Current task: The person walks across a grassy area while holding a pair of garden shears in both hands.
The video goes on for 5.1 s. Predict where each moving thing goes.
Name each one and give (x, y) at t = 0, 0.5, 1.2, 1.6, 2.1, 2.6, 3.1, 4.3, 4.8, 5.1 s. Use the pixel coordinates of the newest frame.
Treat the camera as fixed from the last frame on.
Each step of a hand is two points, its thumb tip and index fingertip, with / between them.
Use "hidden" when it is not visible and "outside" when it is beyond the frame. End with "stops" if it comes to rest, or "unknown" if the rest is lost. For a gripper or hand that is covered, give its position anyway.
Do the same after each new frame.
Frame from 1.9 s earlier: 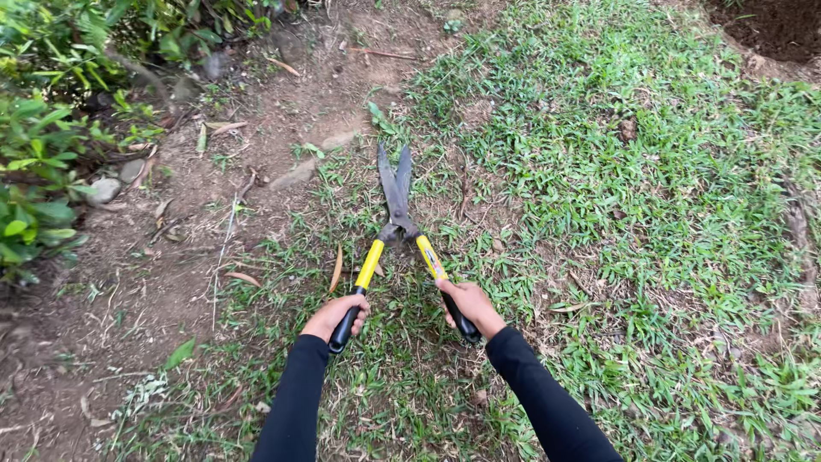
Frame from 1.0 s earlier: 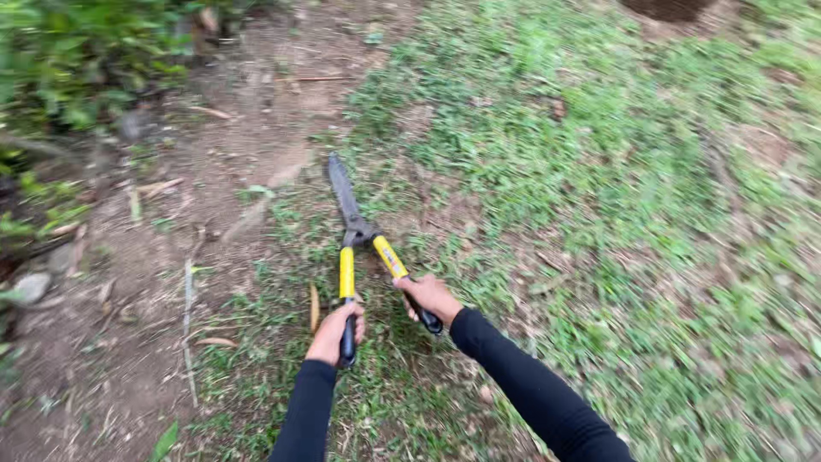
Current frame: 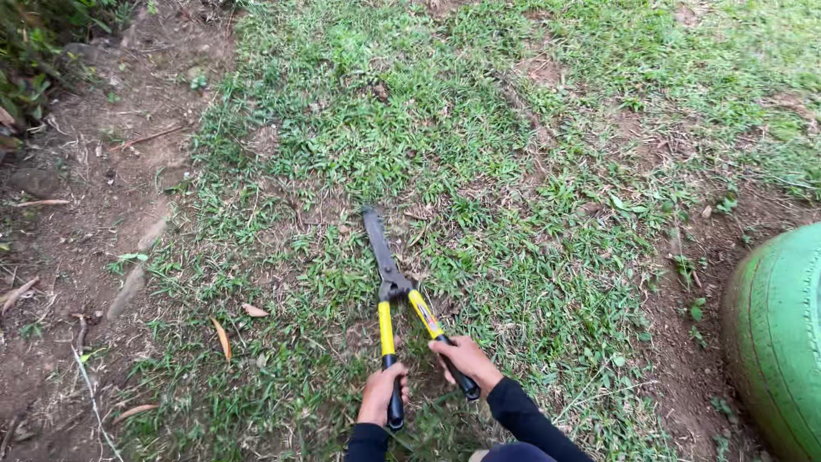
garden shears with yellow and black handles: (391, 280) (394, 261) (391, 263) (385, 274) (376, 262) (392, 252) (382, 244) (346, 246) (348, 261) (336, 258)
left hand: (402, 373)/(401, 378) (399, 341)/(396, 345) (379, 346)/(376, 352) (372, 367)/(370, 373) (369, 351)/(365, 355) (368, 338)/(363, 343) (361, 327)/(359, 333) (357, 320)/(356, 323) (353, 344)/(352, 350) (341, 353)/(337, 354)
right hand: (431, 345)/(442, 359) (432, 317)/(440, 330) (437, 313)/(446, 331) (438, 329)/(447, 343) (425, 314)/(433, 328) (437, 311)/(443, 327) (430, 298)/(435, 314) (384, 292)/(393, 307) (398, 319)/(400, 335) (392, 320)/(395, 334)

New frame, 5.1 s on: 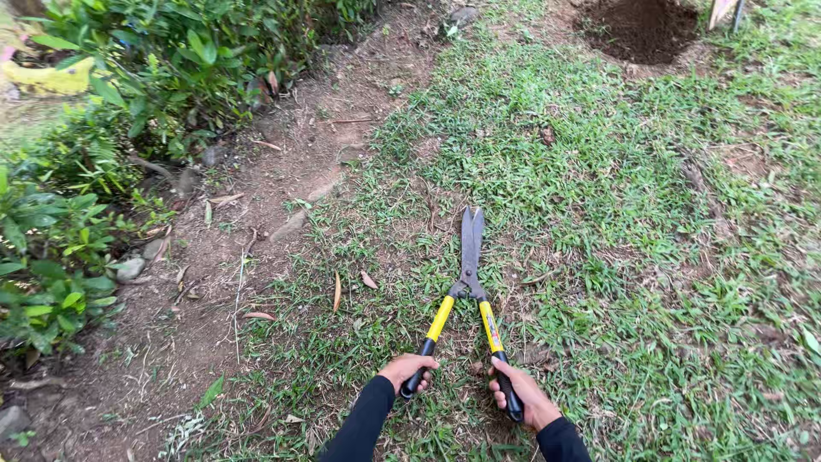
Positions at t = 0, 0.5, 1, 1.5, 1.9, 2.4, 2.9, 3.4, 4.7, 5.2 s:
garden shears with yellow and black handles: (468, 280) (490, 284) (494, 267) (466, 269) (454, 258) (491, 291) (514, 287) (512, 282) (573, 349) (586, 361)
left hand: (436, 365)/(431, 365) (424, 346)/(414, 349) (424, 338)/(415, 343) (425, 354)/(421, 358) (417, 344)/(413, 350) (415, 346)/(409, 346) (434, 342)/(429, 343) (445, 345)/(440, 347) (465, 359)/(459, 355) (472, 357)/(468, 351)
right hand: (496, 362)/(493, 376) (518, 368)/(526, 384) (531, 340)/(541, 352) (468, 344)/(474, 358) (452, 327)/(455, 340) (487, 367)/(485, 382) (504, 368)/(503, 386) (504, 356)/(505, 373) (508, 414)/(501, 424) (516, 428)/(510, 437)

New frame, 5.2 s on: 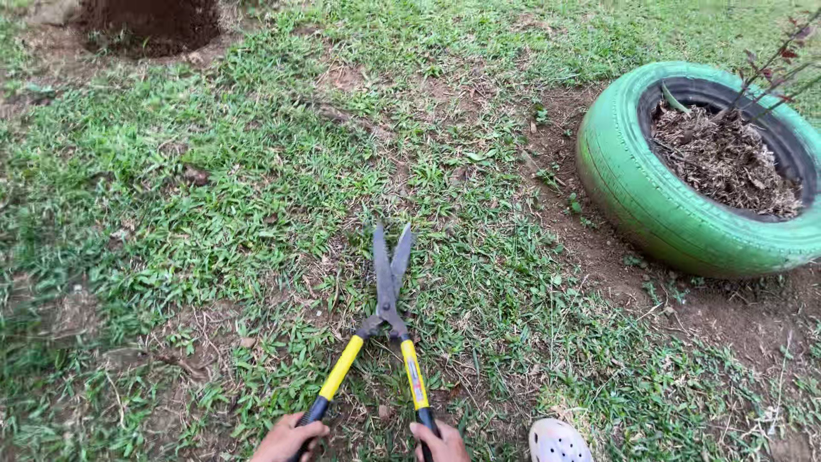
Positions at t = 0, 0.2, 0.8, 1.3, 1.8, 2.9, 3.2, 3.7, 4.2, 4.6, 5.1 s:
garden shears with yellow and black handles: (386, 316) (404, 302) (425, 270) (380, 285) (325, 289) (253, 349) (238, 340) (256, 322) (215, 348) (179, 393) (145, 416)
left hand: (326, 426)/(318, 425) (328, 396)/(325, 398) (366, 353)/(358, 355) (339, 390)/(331, 395) (333, 381)/(330, 386) outside (282, 433)/(281, 439) (289, 427)/(286, 431) (259, 445)/(259, 451) outside outside
right hand: (409, 420)/(413, 429) (419, 411)/(424, 422) (440, 362)/(445, 382) (434, 370)/(444, 381) (369, 356)/(377, 366) (347, 388)/(363, 395) (311, 392)/(325, 404) (326, 384)/(340, 395) (287, 405)/(303, 411) (273, 425)/(289, 428) (246, 438)/(267, 441)

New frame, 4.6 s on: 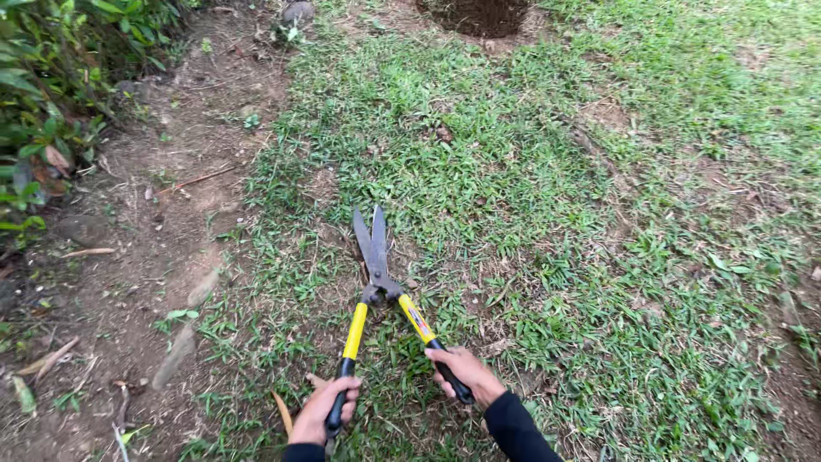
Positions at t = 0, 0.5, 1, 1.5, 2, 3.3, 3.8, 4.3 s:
garden shears with yellow and black handles: (381, 284) (354, 283) (360, 284) (355, 261) (357, 250) (313, 182) (306, 197) (308, 192)
left hand: (358, 384)/(354, 390) (347, 380)/(345, 384) (338, 377)/(335, 383) (330, 352)/(328, 357) (343, 336)/(342, 340) (357, 249)/(358, 254) (348, 275)/(346, 282) (354, 266)/(351, 271)
right hand: (427, 355)/(434, 367) (402, 349)/(412, 363) (408, 346)/(414, 356) (395, 330)/(402, 346) (410, 305)/(423, 315) (375, 218)/(388, 226) (368, 227)/(378, 234) (372, 229)/(383, 238)

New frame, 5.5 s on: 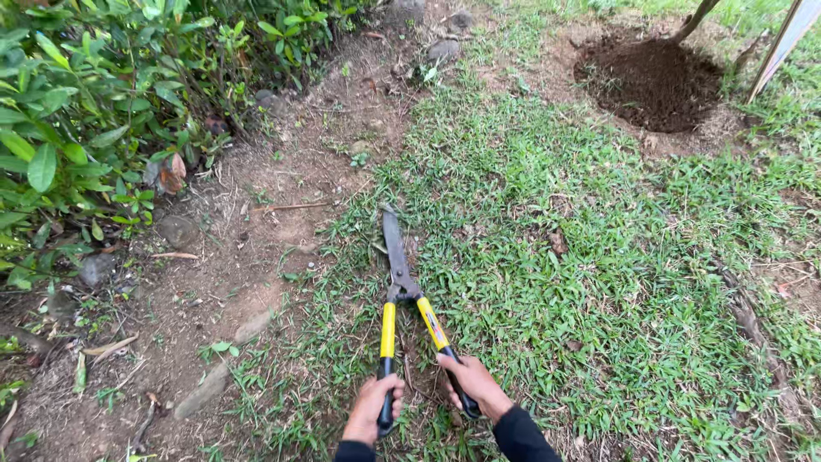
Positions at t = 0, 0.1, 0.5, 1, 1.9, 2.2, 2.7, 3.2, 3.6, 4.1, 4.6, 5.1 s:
garden shears with yellow and black handles: (403, 284) (394, 290) (372, 295) (379, 294) (439, 275) (446, 285) (455, 275) (442, 262) (439, 265) (438, 243) (443, 227) (433, 297)
left hand: (398, 380)/(396, 386) (378, 397)/(375, 399) (369, 402)/(368, 407) (373, 406)/(370, 407) (422, 367)/(418, 367) (415, 376)/(410, 376) (424, 369)/(419, 368) (418, 349)/(417, 353) (408, 353)/(409, 359) (406, 322)/(401, 328) (415, 300)/(412, 303) (400, 411)/(399, 413)
right hand: (440, 357)/(448, 373) (445, 365)/(452, 377) (421, 369)/(429, 380) (425, 369)/(434, 385) (488, 347)/(495, 365) (501, 351)/(508, 367) (508, 347)/(516, 364) (493, 330)/(503, 350) (490, 335)/(500, 355) (481, 308)/(489, 330) (478, 285)/(485, 305) (491, 376)/(501, 396)

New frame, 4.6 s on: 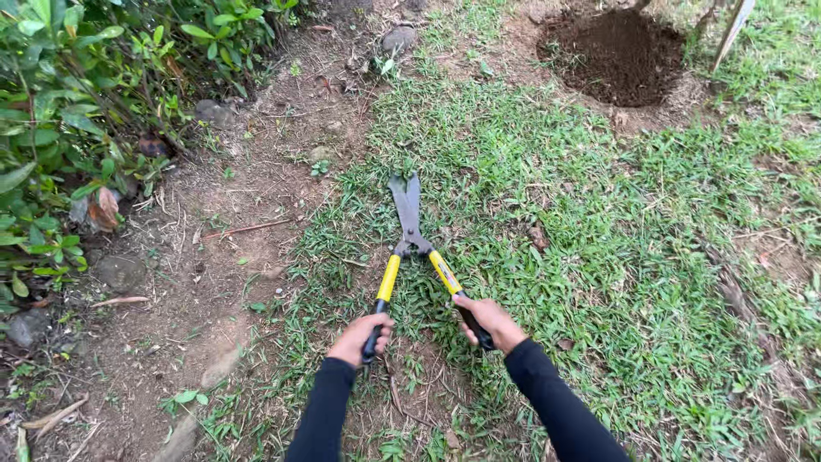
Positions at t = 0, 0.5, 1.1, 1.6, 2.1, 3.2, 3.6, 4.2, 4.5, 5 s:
garden shears with yellow and black handles: (412, 240) (408, 315) (407, 283) (405, 280) (392, 276) (379, 270) (385, 256) (374, 233) (405, 290) (445, 360)
left hand: (389, 321)/(387, 323) (385, 438)/(385, 439) (396, 381)/(390, 383) (379, 382)/(376, 385) (398, 381)/(394, 386) (388, 369)/(387, 374) (375, 347)/(375, 350) (379, 320)/(375, 325) (371, 404)/(376, 407) outside
right hand: (453, 298)/(462, 318) (475, 396)/(487, 415) (459, 349)/(465, 365) (464, 349)/(467, 360) (445, 348)/(452, 366) (425, 331)/(432, 356) (433, 314)/(442, 334) (416, 288)/(424, 308) (461, 368)/(471, 391) outside

